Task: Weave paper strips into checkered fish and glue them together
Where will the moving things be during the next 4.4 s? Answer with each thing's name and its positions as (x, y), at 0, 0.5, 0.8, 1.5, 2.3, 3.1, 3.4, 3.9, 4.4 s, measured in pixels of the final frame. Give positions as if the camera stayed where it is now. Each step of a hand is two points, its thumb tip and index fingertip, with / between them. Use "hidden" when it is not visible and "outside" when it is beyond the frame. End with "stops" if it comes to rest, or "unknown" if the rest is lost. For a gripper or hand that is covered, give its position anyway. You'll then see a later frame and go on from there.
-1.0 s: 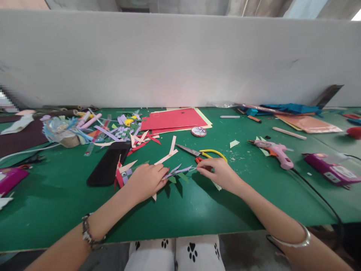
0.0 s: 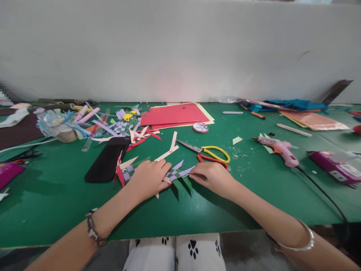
chain of woven checkered paper fish: (134, 169) (138, 168) (145, 171) stops
pale green tassel: hidden hidden hidden hidden hidden hidden (205, 183) (220, 178) (203, 183)
left hand: (167, 177)/(167, 171) (170, 189)/(176, 169) (177, 207)/(187, 181) (180, 214)/(192, 189) (181, 214)/(190, 187) (186, 218)/(191, 185) (185, 214)/(192, 185) (183, 212)/(191, 185) (182, 209)/(192, 183)
right hand: (192, 175)/(192, 180) (194, 180)/(196, 184) (198, 181)/(200, 185) (199, 185)/(203, 191) (196, 183)/(203, 189) (197, 182)/(202, 187) (211, 184)/(209, 184) (232, 178)/(230, 180) (202, 186)/(198, 183)

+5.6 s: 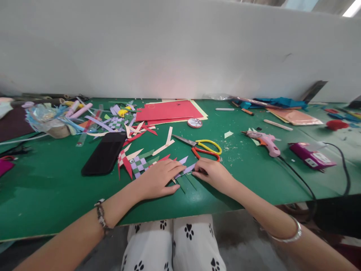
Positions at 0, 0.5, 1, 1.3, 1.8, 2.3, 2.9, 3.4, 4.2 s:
pink hot glue gun: (267, 141) (267, 141) (266, 139) (274, 130) (216, 156) (219, 161) (265, 149) (290, 152) (262, 145)
chain of woven checkered paper fish: (142, 166) (138, 163) (138, 161) (135, 163) (135, 161) (145, 159) stops
pale green tassel: (191, 174) (211, 171) stops
large pale green paper scrap: (256, 141) (256, 141) (256, 141) (256, 132) hidden hidden (200, 166) (204, 145) (237, 133)
small pale green paper scrap: hidden hidden hidden (254, 117) (256, 133) stops
left hand: (178, 186)/(185, 170) (176, 179)/(178, 165) (169, 178)/(177, 167) (169, 169)/(175, 164) (171, 170)/(172, 158) (188, 153)/(189, 144) (190, 165)/(192, 161) (198, 142)/(196, 148) (233, 156)/(228, 141)
right hand: (193, 172)/(197, 175) (216, 161)/(216, 166) (263, 144)/(267, 149) (266, 143)/(269, 144) (214, 169)/(222, 160) (218, 169)/(226, 168) (253, 161)/(266, 158) (271, 162)/(281, 168) (248, 157)/(255, 160)

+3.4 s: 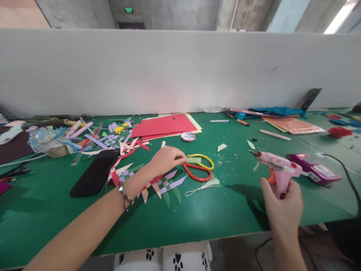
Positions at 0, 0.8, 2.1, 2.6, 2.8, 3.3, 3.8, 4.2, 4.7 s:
pink hot glue gun: (280, 167) (250, 159) (281, 167) (264, 167) (242, 182) (222, 181) (207, 180) (200, 181) (199, 180)
large pale green paper scrap: (193, 160) (224, 148) (232, 146) (226, 144) stops
left hand: (186, 158)/(186, 163) (220, 172)/(218, 155) (232, 148)/(240, 146) (166, 189)/(172, 178) (164, 200)/(172, 178) (171, 188)/(171, 179) (170, 181)/(169, 182) stops
right hand: (262, 179)/(274, 184) (237, 173)/(245, 176) (265, 177)/(267, 186) (249, 181)/(258, 186) (230, 195)/(246, 196) (215, 195)/(231, 191) (206, 196)/(218, 189) (206, 194)/(214, 188) (205, 195)/(214, 188)

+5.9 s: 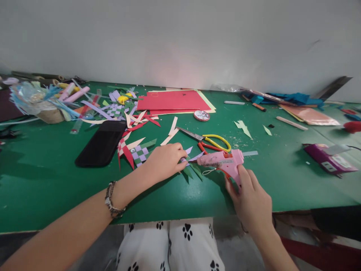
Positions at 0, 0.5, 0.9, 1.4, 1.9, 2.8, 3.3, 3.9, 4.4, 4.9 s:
pink hot glue gun: (226, 161) (228, 161) (227, 161) (225, 161) (230, 161) (286, 148) (284, 152) stops
pale green tassel: (211, 171) (211, 171) (211, 171) (211, 171) (211, 171) (211, 171) (211, 171) (199, 165) (195, 163) (194, 163)
right hand: (229, 177)/(233, 169) (230, 178)/(236, 169) (229, 177)/(234, 169) (228, 177)/(232, 168) (228, 178)/(235, 167) (275, 154)/(291, 165) (216, 170)/(213, 171) (210, 166)/(208, 171) (208, 167)/(201, 166) (203, 165)/(200, 167)

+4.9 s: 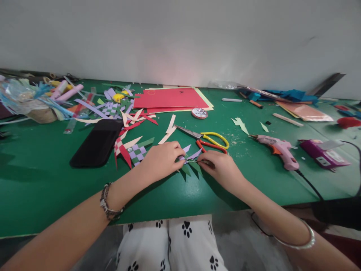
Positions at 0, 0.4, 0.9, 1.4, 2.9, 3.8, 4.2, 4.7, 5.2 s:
right hand: (201, 163)/(199, 165) (202, 160)/(197, 163) (197, 160)/(196, 163) (194, 159)/(195, 163) stops

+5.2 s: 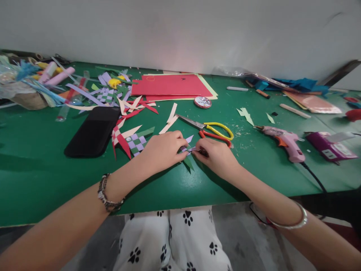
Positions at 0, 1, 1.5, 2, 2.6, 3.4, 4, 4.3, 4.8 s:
chain of woven checkered paper fish: (140, 144) (141, 144) (141, 143) (144, 142) (149, 141) (151, 140) (154, 140) stops
pale green tassel: hidden hidden hidden (204, 153) (202, 153) (201, 154) (201, 154) (211, 160) hidden
left hand: (187, 151)/(185, 149) (187, 151)/(184, 149) (187, 151)/(185, 149) (187, 157)/(186, 150) (185, 160)/(190, 155) (189, 174)/(193, 153) (192, 186)/(196, 149) (191, 183)/(193, 154) (189, 184)/(191, 156)
right hand: (196, 152)/(198, 153) (194, 153)/(198, 153) (195, 151)/(199, 153) (203, 153)/(201, 153) (210, 158)/(199, 154) (211, 161)/(201, 156) (212, 162)/(200, 158) (214, 162)/(204, 153) (206, 160)/(194, 155)

